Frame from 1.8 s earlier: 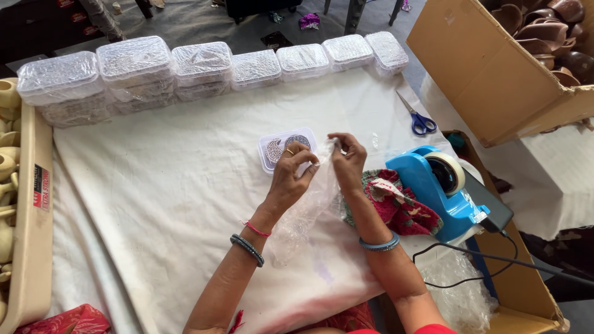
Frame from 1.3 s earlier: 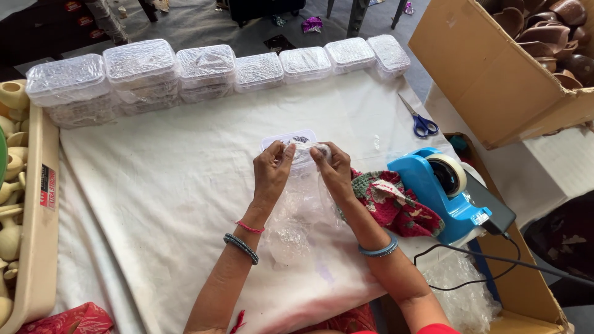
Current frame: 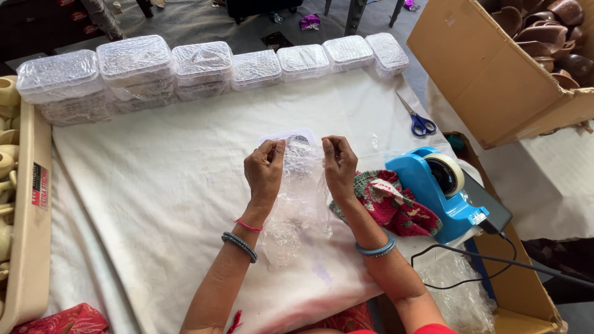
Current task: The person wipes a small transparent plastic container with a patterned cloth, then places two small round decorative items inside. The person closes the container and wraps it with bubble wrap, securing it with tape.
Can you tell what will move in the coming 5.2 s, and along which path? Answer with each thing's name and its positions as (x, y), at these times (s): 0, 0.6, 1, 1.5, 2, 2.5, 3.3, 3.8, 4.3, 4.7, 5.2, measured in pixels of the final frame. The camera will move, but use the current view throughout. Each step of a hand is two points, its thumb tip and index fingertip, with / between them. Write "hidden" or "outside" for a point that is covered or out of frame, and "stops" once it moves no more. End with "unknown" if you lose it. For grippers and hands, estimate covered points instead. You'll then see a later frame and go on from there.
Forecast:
sheet of clear bubble wrap: (295, 199) (297, 203) (312, 191) (283, 183) (302, 190) (293, 187) (298, 192) (302, 179) (312, 168) (298, 166) (299, 148)
left hand: (282, 141)/(283, 151) (298, 153)/(297, 154) (296, 149)/(297, 148) (253, 133)/(258, 141) (318, 185)/(301, 145) (284, 149)/(281, 158) (293, 166)/(290, 156) (270, 162)/(285, 150) (284, 173)/(271, 161) (248, 143)/(249, 135) (252, 126)/(252, 127)
right hand: (324, 142)/(321, 143) (322, 144)/(320, 148) (347, 132)/(341, 137) (318, 151)/(315, 147) (329, 152)/(326, 141) (304, 157)/(309, 155) (318, 152)/(319, 141) (322, 151)/(328, 147) (333, 156)/(331, 139) (340, 153)/(344, 127) (333, 148)/(341, 135)

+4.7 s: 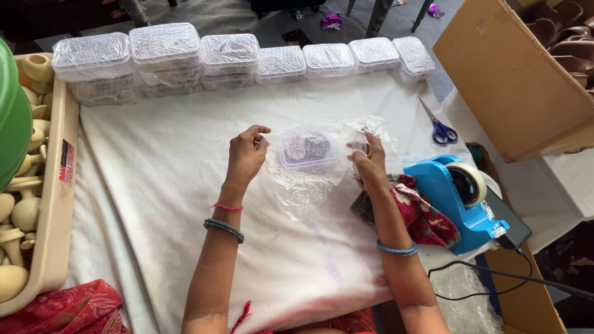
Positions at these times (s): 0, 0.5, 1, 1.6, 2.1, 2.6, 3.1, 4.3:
sheet of clear bubble wrap: (314, 165) (316, 148) (313, 163) (317, 158) (321, 151) (307, 160) (314, 151) (313, 151)
left hand: (266, 139)/(268, 130) (270, 122)/(270, 122) (270, 125)/(267, 123) (265, 139)/(278, 137) (297, 142)/(282, 127) (295, 142)/(283, 128) (298, 148)/(290, 125) (266, 142)/(277, 116)
right hand: (357, 155)/(363, 130) (350, 150)/(359, 138) (346, 146)/(354, 138) (374, 141)/(383, 133) (377, 133)/(385, 125) (320, 154)/(332, 135) (350, 134)/(352, 132) (368, 146)/(351, 135)

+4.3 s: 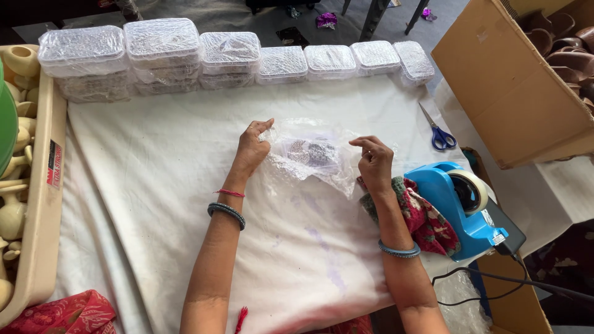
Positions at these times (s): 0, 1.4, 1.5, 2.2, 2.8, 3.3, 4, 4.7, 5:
left hand: (263, 146)/(275, 119) (330, 158)/(325, 139) (330, 175)/(322, 139) (325, 175)/(323, 138) (288, 199)/(293, 150) (316, 159)/(309, 138) (328, 176)/(312, 134) (328, 169)/(316, 136) (327, 169)/(315, 136)
right hand: (368, 152)/(350, 140) (350, 164)/(343, 138) (355, 161)/(348, 137) (309, 155)/(308, 136) (322, 142)/(320, 127) (321, 143)/(319, 127) (327, 129)/(324, 123) (363, 129)/(366, 123) (337, 176)/(341, 172)

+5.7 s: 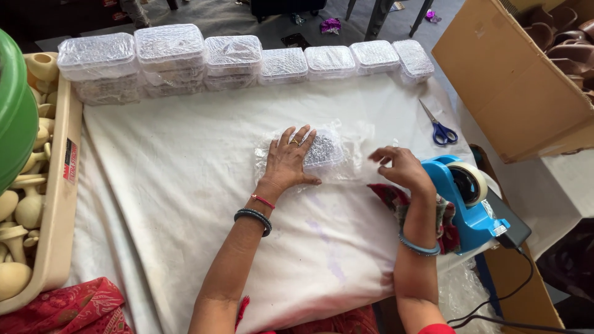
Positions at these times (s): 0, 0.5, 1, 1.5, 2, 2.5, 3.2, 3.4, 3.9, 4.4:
sheet of clear bubble wrap: (318, 155) (320, 157) (316, 159) (317, 156) (317, 154) (316, 155) (316, 166) (309, 171) (309, 171) (316, 171)
left hand: (322, 190)/(315, 134) (321, 193)/(315, 134) (322, 181)/(313, 129) (287, 128)/(290, 114) (317, 153)/(305, 128) (314, 180)/(300, 128) (298, 156)/(278, 123) (266, 141)/(268, 134) (289, 151)/(275, 134) (318, 181)/(315, 162)
right hand: (380, 169)/(374, 159) (364, 167)/(362, 160) (332, 135)/(326, 131) (340, 126)/(336, 120) (339, 127)/(340, 122) (316, 163)/(320, 129) (340, 148)/(349, 142) (349, 139)/(345, 144) (338, 163)/(343, 127) (371, 124)/(370, 120)

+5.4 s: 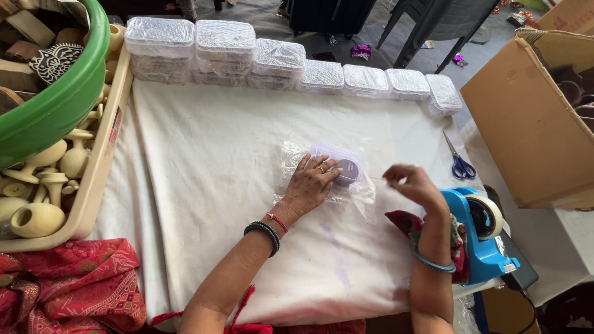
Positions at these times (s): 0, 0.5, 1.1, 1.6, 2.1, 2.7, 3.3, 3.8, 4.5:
left hand: (332, 183)/(339, 171) (340, 210)/(340, 167) (336, 179)/(336, 171) (337, 178)/(338, 169) (336, 189)/(337, 167) (334, 160)/(323, 169) (326, 156)/(322, 154) (296, 179)/(321, 159) (295, 137)/(287, 136)
right hand: (390, 184)/(383, 177) (372, 159)/(365, 146) (344, 209)/(339, 177) (347, 205)/(335, 172) (348, 169)/(351, 168) (382, 164)/(385, 153) (338, 173)/(336, 168) (343, 171)/(341, 167) (341, 176)/(329, 162)

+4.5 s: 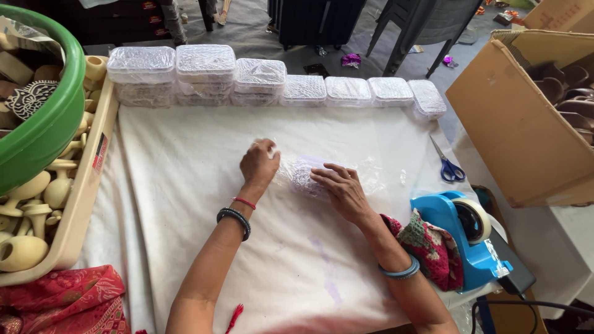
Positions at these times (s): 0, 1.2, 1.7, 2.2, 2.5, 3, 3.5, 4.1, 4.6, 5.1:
small clear plastic container with decorative items inside: (320, 177) (316, 178) (322, 179) (320, 180) (318, 179) (327, 180) (329, 181) (333, 185) (331, 183) (327, 185)
sheet of clear bubble wrap: (322, 176) (320, 177) (333, 179) (332, 180) (331, 180) (335, 183) (335, 186) (341, 189) (345, 189) (336, 189)
left hand: (278, 152)/(271, 151) (281, 165)/(274, 147) (301, 157)/(304, 154) (303, 148)/(293, 135) (296, 165)/(299, 152) (334, 191)/(316, 159) (332, 180)/(324, 151) (337, 178)/(338, 162) (335, 176)/(336, 165) (334, 175)/(341, 160)
right hand: (324, 187)/(312, 174) (315, 187)/(312, 175) (315, 185)/(312, 173) (317, 188)/(306, 166) (317, 185)/(309, 169) (348, 156)/(351, 149) (336, 160)/(339, 159) (347, 176)/(345, 165) (361, 174)/(361, 168) (349, 174)/(346, 170)

